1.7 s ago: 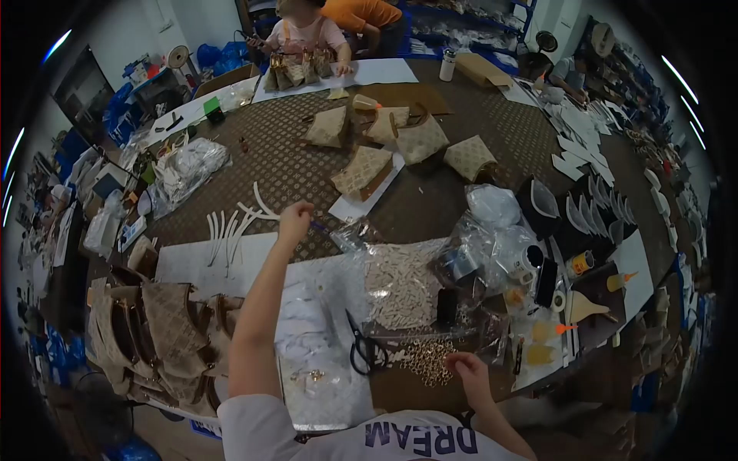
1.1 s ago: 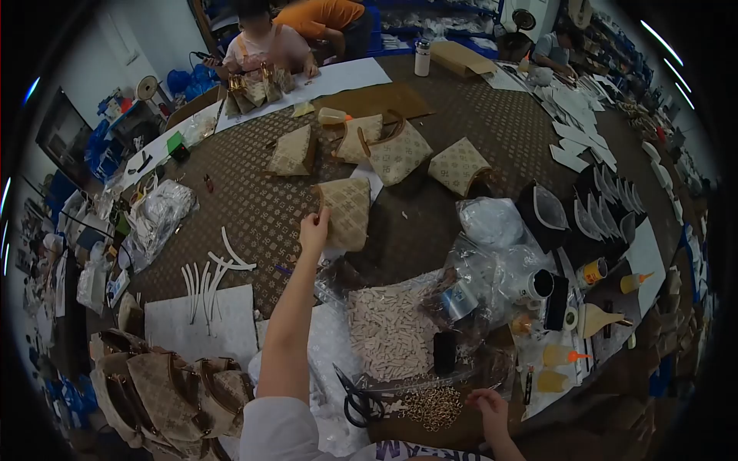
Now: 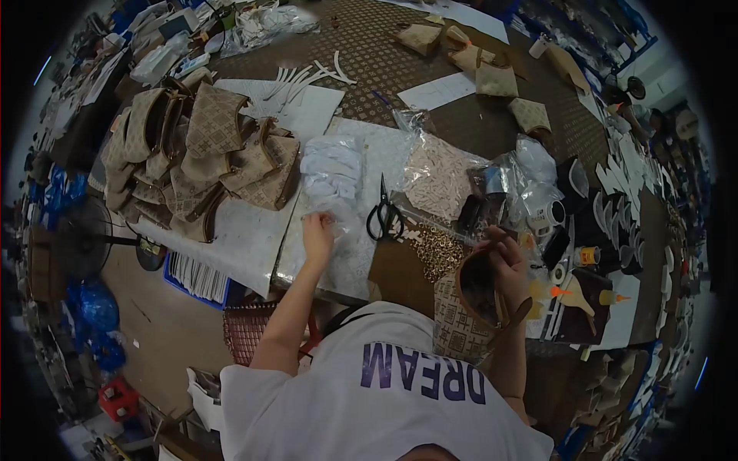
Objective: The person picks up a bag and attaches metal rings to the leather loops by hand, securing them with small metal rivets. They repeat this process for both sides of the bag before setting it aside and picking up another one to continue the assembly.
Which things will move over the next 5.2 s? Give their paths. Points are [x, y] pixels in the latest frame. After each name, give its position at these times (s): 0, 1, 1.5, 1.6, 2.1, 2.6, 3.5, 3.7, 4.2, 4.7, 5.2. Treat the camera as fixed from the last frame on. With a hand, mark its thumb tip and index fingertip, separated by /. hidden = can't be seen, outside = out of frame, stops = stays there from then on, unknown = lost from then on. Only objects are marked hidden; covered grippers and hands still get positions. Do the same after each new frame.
beige patterned handbag: [470, 309] [502, 342] [497, 330] [492, 325] [478, 314] [482, 316] [482, 311] [482, 309] [474, 312] [479, 314] [469, 317]
gold metal D-ring: hidden [481, 231] [465, 240] [465, 247] [447, 244] [451, 247] [456, 250] [459, 250] [451, 243] [455, 242] [441, 241]
left hand: [327, 221]/[327, 216] [479, 238]/[484, 228] [468, 254]/[481, 218] [463, 268]/[471, 225] [447, 234]/[456, 236] [454, 239]/[458, 239] [455, 250]/[459, 242] [456, 251]/[459, 242] [451, 267]/[447, 259] [456, 263]/[447, 261] [450, 245]/[442, 248]
right hand: [491, 254]/[493, 229] [471, 244]/[475, 233] [469, 257]/[480, 229] [481, 259]/[489, 224] [468, 251]/[453, 251] [469, 251]/[456, 257] [468, 254]/[456, 258] [461, 260]/[453, 259] [460, 260]/[457, 253] [460, 261]/[458, 255] [438, 269]/[442, 266]

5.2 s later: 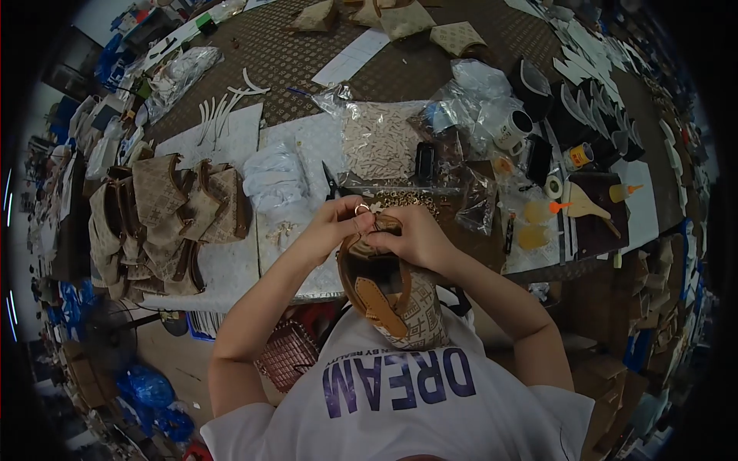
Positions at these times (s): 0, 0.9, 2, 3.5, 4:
beige patterned handbag: [394, 294] [407, 262] [392, 282] [371, 287] [378, 287]
gold metal D-ring: [362, 212] [420, 285] [396, 265] [322, 278] [325, 279]
left hand: [373, 213]/[370, 218] [366, 216]/[382, 189] [356, 222]/[362, 220] [349, 206]/[348, 190] [365, 208]/[357, 191]
right hand: [371, 243]/[380, 237] [428, 207]/[399, 171] [388, 215]/[383, 214] [356, 215]/[352, 206] [367, 215]/[365, 211]

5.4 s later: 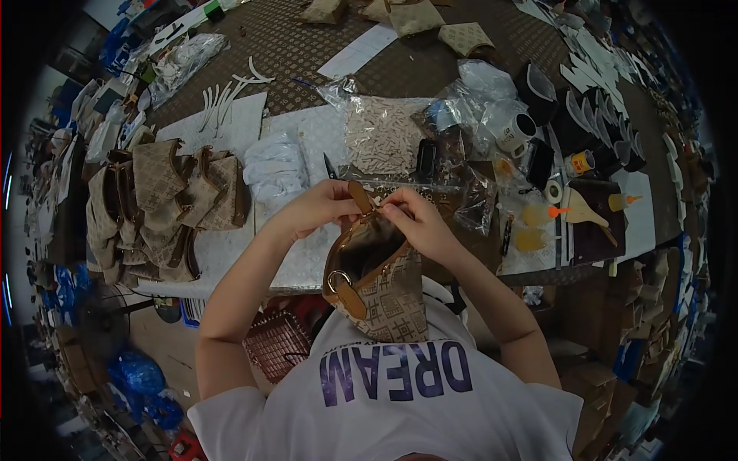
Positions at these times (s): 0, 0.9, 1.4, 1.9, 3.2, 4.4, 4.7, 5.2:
beige patterned handbag: [381, 280] [380, 288] [380, 292] [381, 290] [385, 292] [132, 176] [118, 179] [133, 183]
left hand: [364, 209]/[371, 205] [361, 221]/[365, 211] [362, 222]/[361, 211] [368, 216]/[367, 203] [372, 221]/[364, 218] [131, 180]/[123, 164] [132, 166]/[118, 164] [193, 174]/[193, 160]
right hand: [386, 210]/[385, 208] [382, 216]/[373, 218] [376, 229]/[370, 220] [377, 225]/[374, 215] [375, 236]/[383, 227] [391, 180]/[384, 174] [444, 132]/[439, 124] [412, 38]/[416, 28]

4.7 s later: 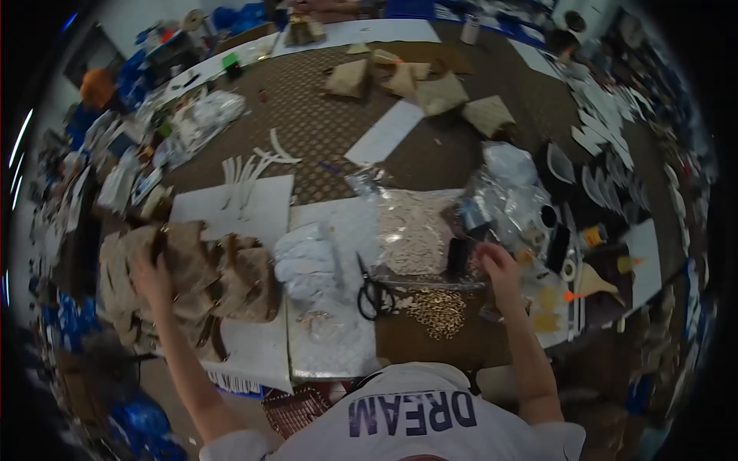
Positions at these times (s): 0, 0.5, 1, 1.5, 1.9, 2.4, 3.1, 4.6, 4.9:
beige patterned handbag: [441, 93] [441, 93] [446, 101] [396, 266] [415, 324] [433, 349] [432, 363] stops
left hand: [157, 256]/[140, 250] [231, 284]/[230, 269] [290, 303]/[291, 289] [367, 236]/[354, 214] [383, 313]/[384, 299] [337, 322]/[361, 323] [306, 320]/[296, 314] [318, 328]/[312, 321] [320, 320]/[318, 315]
right hand: [484, 255]/[479, 247] [443, 127]/[447, 114] [429, 102]/[435, 89] [437, 290]/[429, 280] [433, 307]/[423, 278] [417, 324]/[402, 311] [405, 342]/[402, 323] [412, 328]/[411, 316] [412, 325]/[412, 313]

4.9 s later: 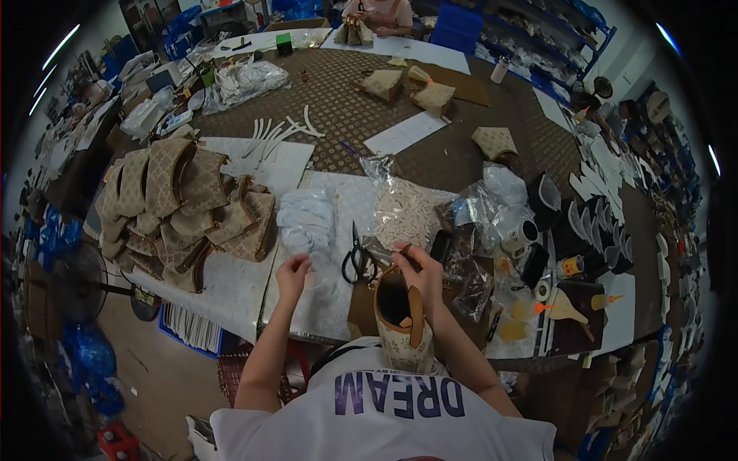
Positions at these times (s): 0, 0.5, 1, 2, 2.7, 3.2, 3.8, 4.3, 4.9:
beige patterned handbag: [404, 319] [399, 328] [397, 329] [405, 323] [403, 333] [402, 336] [393, 334] stops
gold metal D-ring: [308, 260] [392, 249] [381, 263] [389, 266] [393, 276] [400, 280] [393, 279] [391, 269] [394, 272]
left hand: [308, 263]/[306, 259] [390, 253]/[393, 240] [388, 269]/[392, 254] [380, 274]/[383, 259] [392, 268]/[402, 267] [395, 281]/[400, 276] [390, 280]/[389, 272] [390, 294]/[390, 285] [393, 295]/[392, 291]
right hand: [397, 256]/[399, 248] [388, 261]/[388, 248] [390, 268]/[389, 259] [420, 274]/[409, 270] [413, 274]/[402, 280] [413, 279]/[404, 291] [400, 286]/[395, 292] [401, 287]/[399, 282] [402, 291]/[401, 286]

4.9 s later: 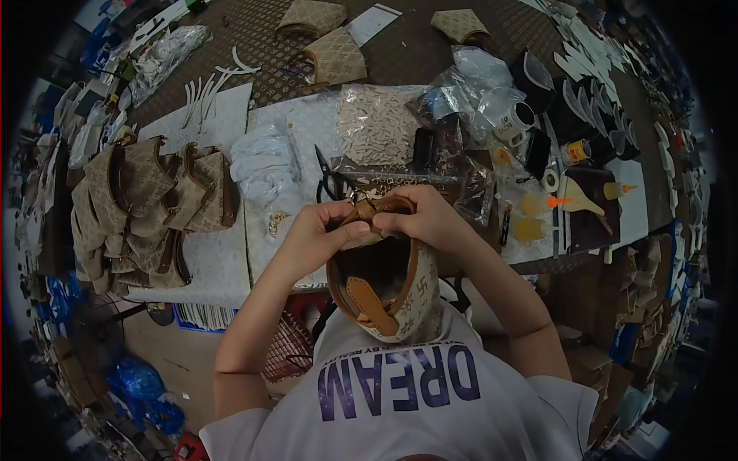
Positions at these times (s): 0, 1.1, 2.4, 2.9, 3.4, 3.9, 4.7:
beige patterned handbag: [385, 284] [392, 283] [385, 271] [385, 238] [416, 263] [410, 272] [406, 272]
gold metal D-ring: [361, 201] [366, 199] [358, 199] [392, 222] [430, 249] [426, 254] [421, 241]
left hand: [366, 231]/[365, 226] [366, 204]/[364, 210] [356, 210]/[348, 217] [362, 208]/[383, 185] [371, 223]/[371, 208] [368, 218]/[354, 209] [354, 207]/[363, 213]
right hand: [378, 223]/[377, 214] [378, 223]/[379, 214] [362, 233]/[371, 221] [454, 133]/[436, 108] [417, 216]/[392, 193] [394, 217]/[396, 202] [402, 222]/[385, 218]

